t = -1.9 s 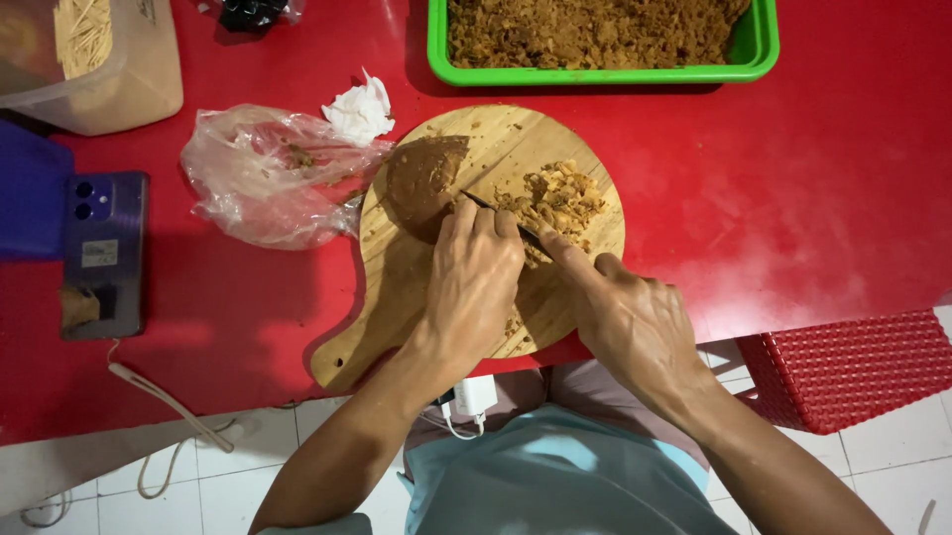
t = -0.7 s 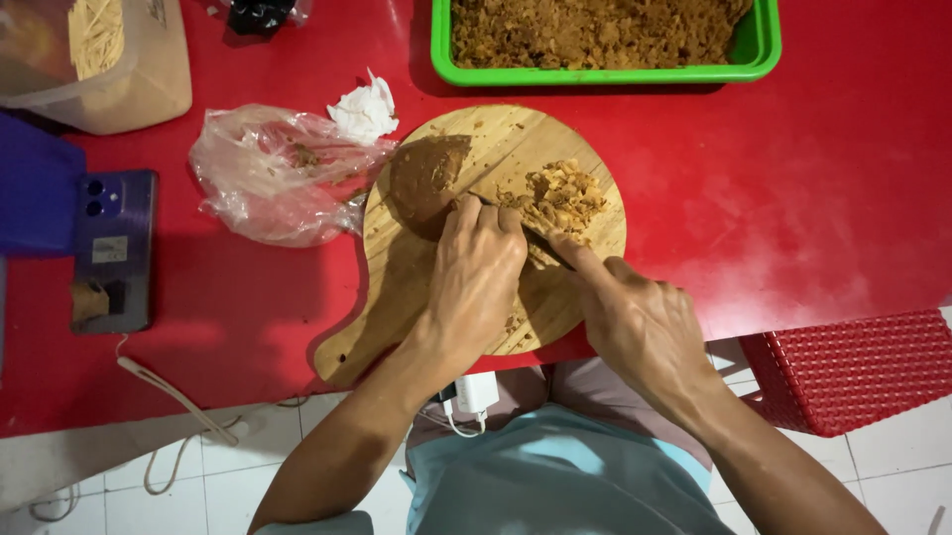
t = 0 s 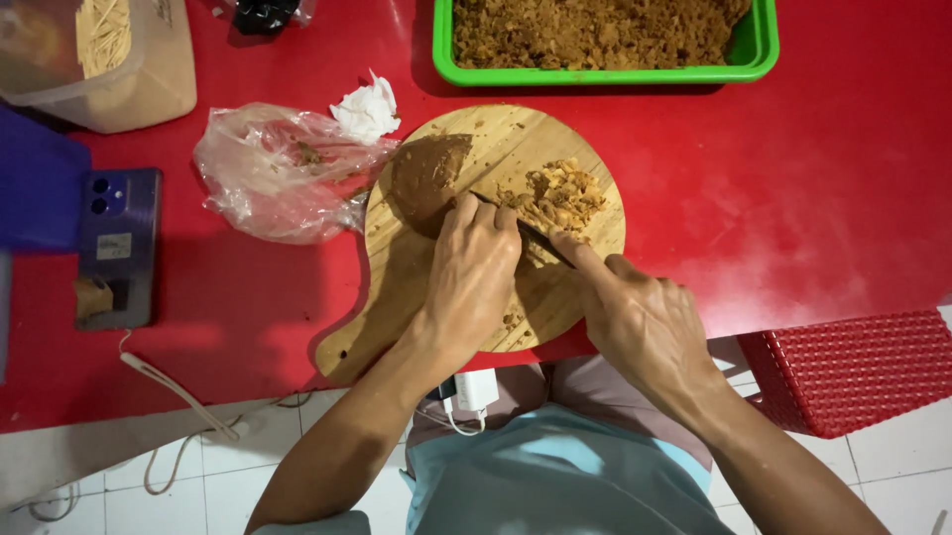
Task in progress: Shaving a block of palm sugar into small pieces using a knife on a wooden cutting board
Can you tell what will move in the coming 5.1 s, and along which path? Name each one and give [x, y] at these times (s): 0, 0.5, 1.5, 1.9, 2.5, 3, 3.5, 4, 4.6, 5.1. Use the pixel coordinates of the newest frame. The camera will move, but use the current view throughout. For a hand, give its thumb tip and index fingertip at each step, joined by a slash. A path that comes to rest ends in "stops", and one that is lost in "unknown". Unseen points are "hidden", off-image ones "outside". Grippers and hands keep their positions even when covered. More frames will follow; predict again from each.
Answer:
black kitchen knife: [544, 242] [534, 242] [546, 241] [535, 239] [534, 237] [545, 243] [547, 245] [513, 243] [612, 238] [568, 235]
left hand: [495, 264]/[502, 226] [497, 265]/[507, 222] [495, 266]/[503, 226] [499, 274]/[503, 227] [501, 271]/[502, 219] [508, 273]/[508, 218] [496, 258]/[505, 221] [471, 247]/[467, 243] [469, 293]/[433, 245] [420, 341]/[371, 286]
right hand: [586, 288]/[574, 268] [590, 278]/[559, 261] [601, 288]/[572, 258] [590, 285]/[554, 259] [593, 287]/[556, 259] [606, 291]/[579, 272] [605, 300]/[577, 271] [581, 317]/[534, 242] [629, 275]/[652, 255] [603, 283]/[611, 262]

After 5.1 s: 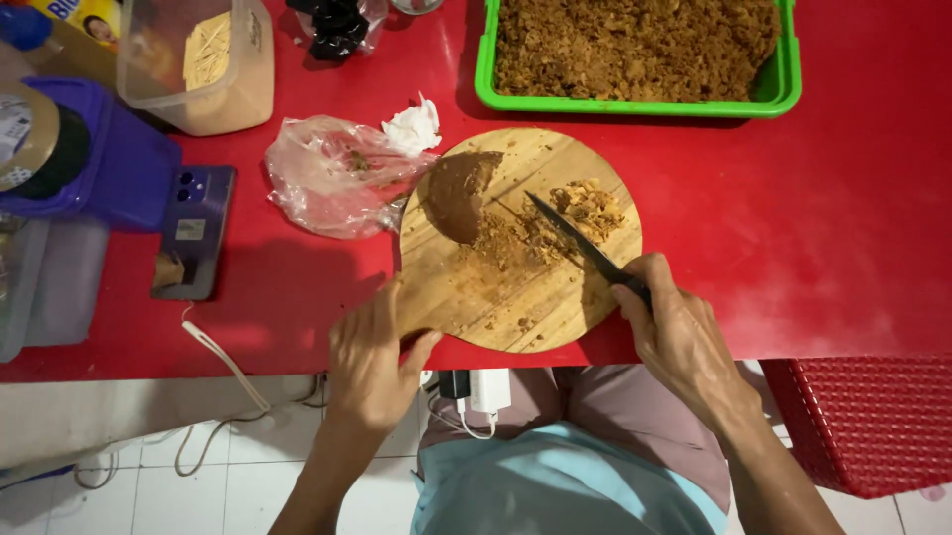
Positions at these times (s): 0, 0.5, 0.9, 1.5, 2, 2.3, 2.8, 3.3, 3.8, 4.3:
black kitchen knife: [589, 250] [603, 261] [566, 292] [578, 279] [609, 112] [704, 10] [624, 110] [631, 86] [722, 9] [603, 113]
round wooden cutting board: [516, 242] [543, 250] [560, 259] [557, 248] [577, 108] [561, 84] [549, 40] [562, 33] [563, 74] [567, 30]
brown palm sugar block: [458, 193] [477, 203] [492, 216] [485, 204] [502, 54] [485, 33] outside outside [487, 20] outside
pile of palm sugar shavings: [577, 217] [599, 214] [604, 221] [613, 203] [638, 64] outside outside stops
left hand: [440, 333]/[402, 277] [431, 369]/[419, 284] [488, 380]/[450, 286] [499, 375]/[444, 284] [508, 257]/[442, 143] [498, 236]/[428, 133] [498, 191]/[428, 86] [500, 200]/[431, 92] [498, 229]/[427, 128] [508, 186]/[433, 83]
right hand: [618, 298]/[629, 280] [640, 304]/[642, 290] [616, 342]/[606, 324] [637, 341]/[627, 325] [662, 175]/[656, 161] [736, 56]/[741, 38] [667, 138]/[667, 121] [673, 112]/[672, 103] [750, 49]/[764, 35] [661, 130]/[649, 130]

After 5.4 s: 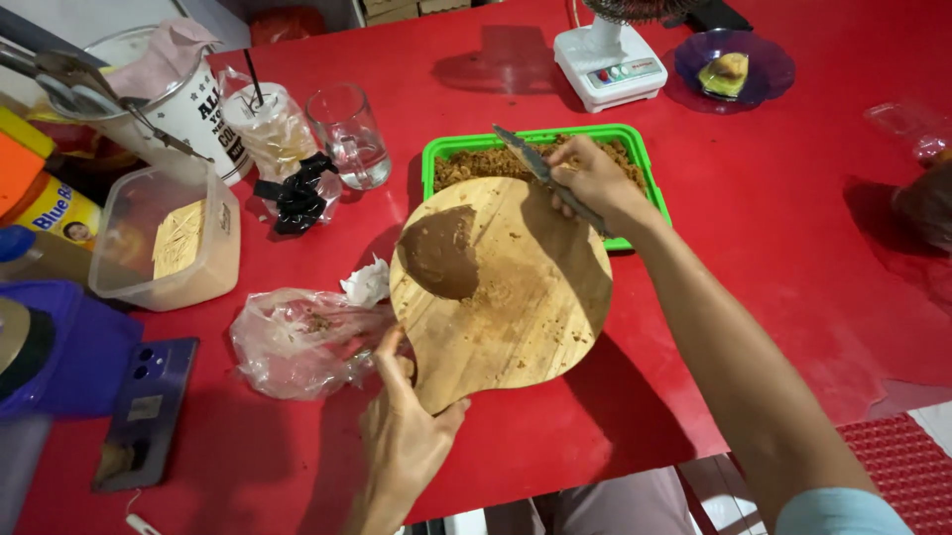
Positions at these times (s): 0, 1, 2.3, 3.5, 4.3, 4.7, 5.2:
black kitchen knife: [541, 171] [544, 221] hidden [565, 193] [580, 247] [558, 260] [560, 281]
round wooden cutting board: [500, 285] [507, 287] [517, 293] [490, 374] [496, 363] [494, 361] [492, 355]
brown palm sugar block: [440, 251] [452, 257] [462, 264] [422, 330] [441, 318] stops
left hand: [466, 406]/[400, 332] [481, 397]/[416, 332] [486, 404]/[429, 343] [427, 499]/[367, 416] [433, 444]/[375, 373] [441, 421]/[392, 374] unknown
right hand: [553, 168]/[550, 167] [576, 243]/[565, 253] [593, 253]/[577, 244] [584, 213]/[582, 189] [595, 274]/[608, 260] [585, 291]/[598, 284] [585, 314]/[594, 304]

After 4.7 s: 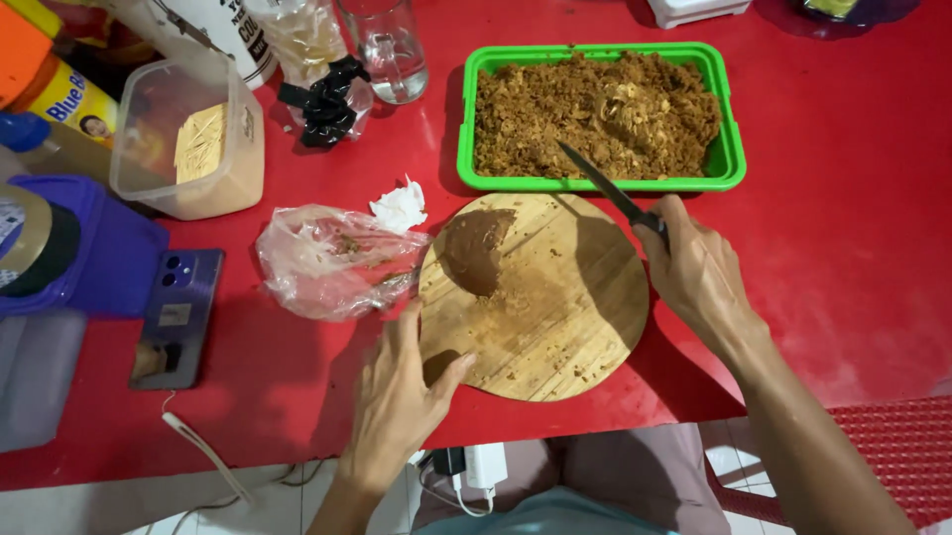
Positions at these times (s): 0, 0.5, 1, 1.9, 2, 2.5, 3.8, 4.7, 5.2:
black kitchen knife: [613, 193] [612, 218] [606, 230] [578, 248] [577, 249] [572, 262] [558, 248] [561, 253] [562, 244]
brown palm sugar block: [474, 250] [474, 250] [474, 250] [513, 256] [523, 265] [528, 294] [534, 289] stops
right hand: [640, 231]/[655, 224] [637, 257]/[648, 247] [636, 275]/[642, 249] [628, 311]/[604, 257] [624, 309]/[604, 255] [639, 356]/[597, 277] [606, 332]/[580, 256] stops

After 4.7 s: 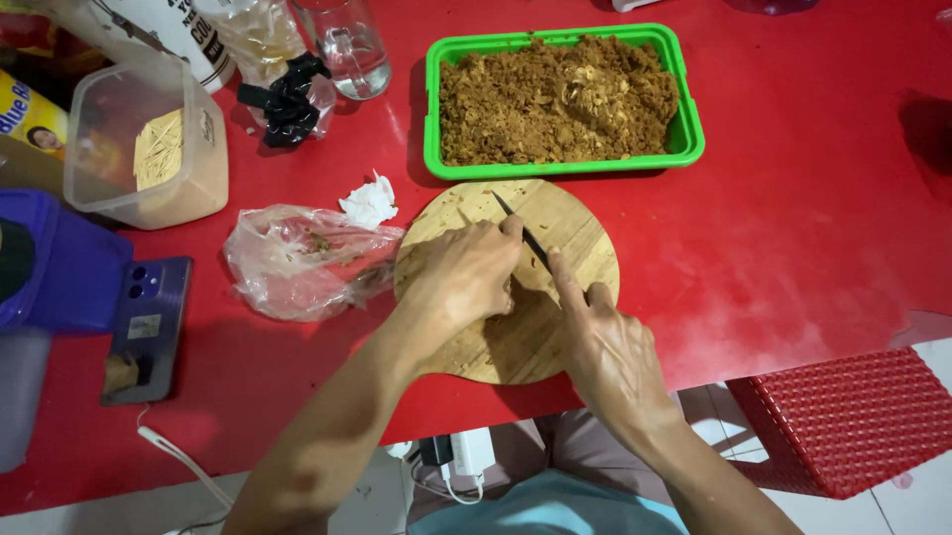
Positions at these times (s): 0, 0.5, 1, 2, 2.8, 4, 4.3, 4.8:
left hand: [508, 313]/[507, 248] [505, 312]/[499, 245] [506, 314]/[504, 248] [500, 305]/[505, 241] [498, 298]/[506, 236] [496, 300]/[505, 240] [487, 287]/[503, 243] [500, 313]/[495, 245]
right hand: [586, 330]/[556, 252] [582, 325]/[557, 245] [576, 317]/[543, 241] [587, 331]/[558, 252] [579, 330]/[556, 255] [575, 314]/[555, 251] [574, 317]/[550, 249] [567, 296]/[546, 244]

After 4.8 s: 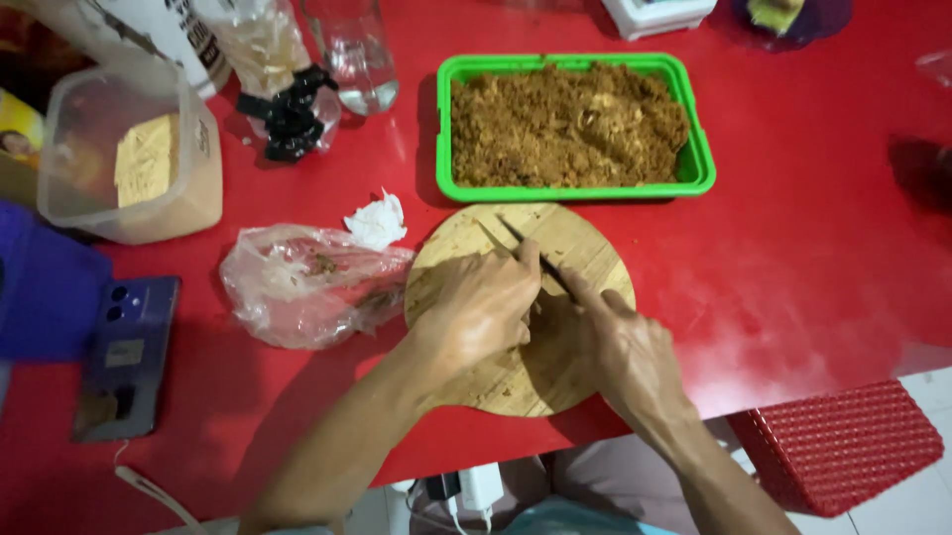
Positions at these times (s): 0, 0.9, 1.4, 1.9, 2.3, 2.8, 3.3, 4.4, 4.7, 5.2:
black kitchen knife: [547, 266] [525, 252] [542, 260] [540, 271] [526, 248] [511, 241] [542, 266] stops
left hand: [517, 342]/[513, 271] [520, 346]/[514, 275] [523, 338]/[513, 266] [503, 311]/[513, 262] [503, 311]/[517, 260] [513, 334]/[512, 269] [500, 305]/[506, 266] [515, 334]/[507, 265] [513, 330]/[509, 267] [509, 307]/[517, 268]
right hand: [586, 325]/[563, 271] [578, 318]/[550, 268] [577, 315]/[558, 266] [589, 356]/[565, 280] [565, 323]/[545, 262] [566, 314]/[539, 261] [597, 331]/[575, 280] [590, 331]/[570, 290] [581, 327]/[563, 285] [581, 320]/[564, 274]

